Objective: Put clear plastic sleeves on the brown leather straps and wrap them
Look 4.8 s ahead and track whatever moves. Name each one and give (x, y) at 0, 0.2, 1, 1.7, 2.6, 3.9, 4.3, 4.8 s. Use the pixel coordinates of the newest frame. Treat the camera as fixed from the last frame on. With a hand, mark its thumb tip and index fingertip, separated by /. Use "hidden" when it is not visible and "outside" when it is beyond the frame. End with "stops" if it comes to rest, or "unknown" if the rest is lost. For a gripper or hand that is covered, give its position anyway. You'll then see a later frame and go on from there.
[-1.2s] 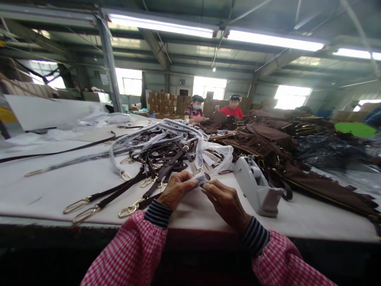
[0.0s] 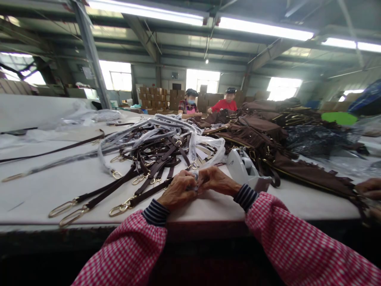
strip of clear tape: hidden hidden hidden hidden hidden hidden (271, 184) (205, 180)
left hand: (198, 193)/(197, 192) (197, 193)/(197, 189) (200, 192)/(198, 193) (199, 179)/(194, 183) unknown
right hand: (197, 193)/(200, 187) (198, 191)/(202, 188) (200, 188)/(199, 190) (199, 174)/(199, 177) (199, 183)/(187, 169) (274, 182)/(276, 187) (270, 193)/(276, 199) (205, 181)/(210, 188)

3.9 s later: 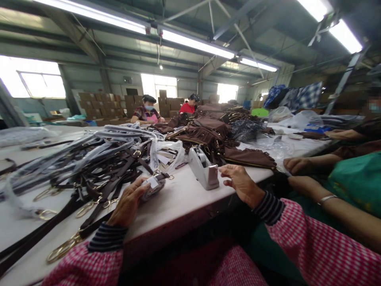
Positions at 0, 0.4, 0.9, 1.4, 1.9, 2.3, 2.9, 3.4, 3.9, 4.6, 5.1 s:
coiled brown strap in clear sleeve: (154, 186) (152, 186) (153, 183) (151, 181) (151, 181) (151, 180) (147, 182) (151, 182) (159, 183) hidden hidden
strip of clear tape: hidden (217, 170) (162, 184) (155, 185) hidden hidden hidden hidden hidden hidden hidden
left hand: (151, 183)/(155, 184) (152, 183)/(154, 184) (152, 184)/(153, 185) (150, 183)/(150, 185) (148, 182)/(149, 185) (147, 179)/(150, 185) (148, 179)/(151, 179) (153, 179)/(149, 186) (161, 187)/(156, 187) (145, 144)/(142, 149) (161, 154)/(158, 157)
right hand: (218, 168)/(220, 171) (217, 178)/(222, 181) (160, 184)/(169, 190) (150, 183)/(160, 189) (151, 189)/(153, 188) (155, 182)/(157, 185) (150, 176)/(149, 177) (155, 175)/(153, 176) (169, 180)/(162, 174) (185, 197)/(183, 200) (186, 196)/(183, 200)

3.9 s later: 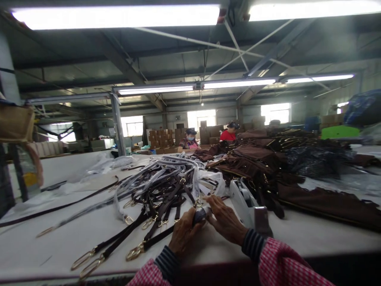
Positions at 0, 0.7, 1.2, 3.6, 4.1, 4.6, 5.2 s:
long brown strap in clear sleeve: (196, 180) (196, 180) (196, 177) outside outside outside outside
left hand: (202, 219)/(198, 218) (190, 174)/(187, 178) (202, 184)/(200, 187) (218, 277)/(225, 284) outside outside outside
right hand: (209, 214)/(204, 205) (228, 239)/(225, 242) (228, 239)/(225, 242) unknown

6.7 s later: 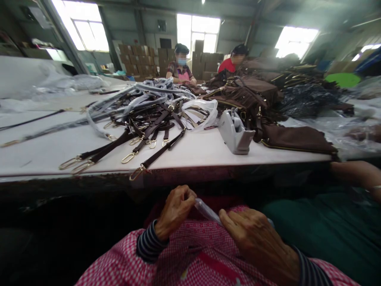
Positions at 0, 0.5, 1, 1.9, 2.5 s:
long brown strap in clear sleeve: (211, 214) (216, 215) (215, 208) (215, 225) (211, 253)
left hand: (196, 199)/(197, 204) (185, 198)/(184, 204) (193, 186)/(192, 188) (202, 213)/(192, 214) (200, 234)/(192, 234)
right hand: (235, 222)/(220, 217) (231, 221)/(237, 239) unknown

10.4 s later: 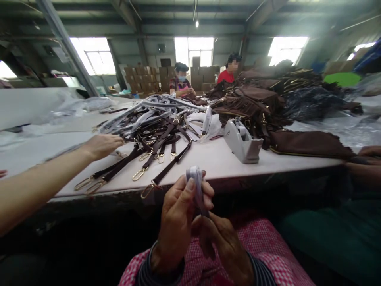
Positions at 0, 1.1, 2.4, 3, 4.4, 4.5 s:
long brown strap in clear sleeve: (197, 188) (221, 210) (202, 219) (213, 202) (210, 161) (211, 156)
left hand: (196, 179)/(207, 178) (213, 185)/(234, 206) (210, 220)/(200, 241) (209, 193)/(205, 217) (206, 139)/(212, 152) (205, 136)/(212, 148)
right hand: (202, 216)/(195, 234) (232, 190)/(216, 200) (212, 215)/(217, 213) (230, 189)/(215, 198) (213, 151)/(213, 158) (214, 148)/(214, 154)

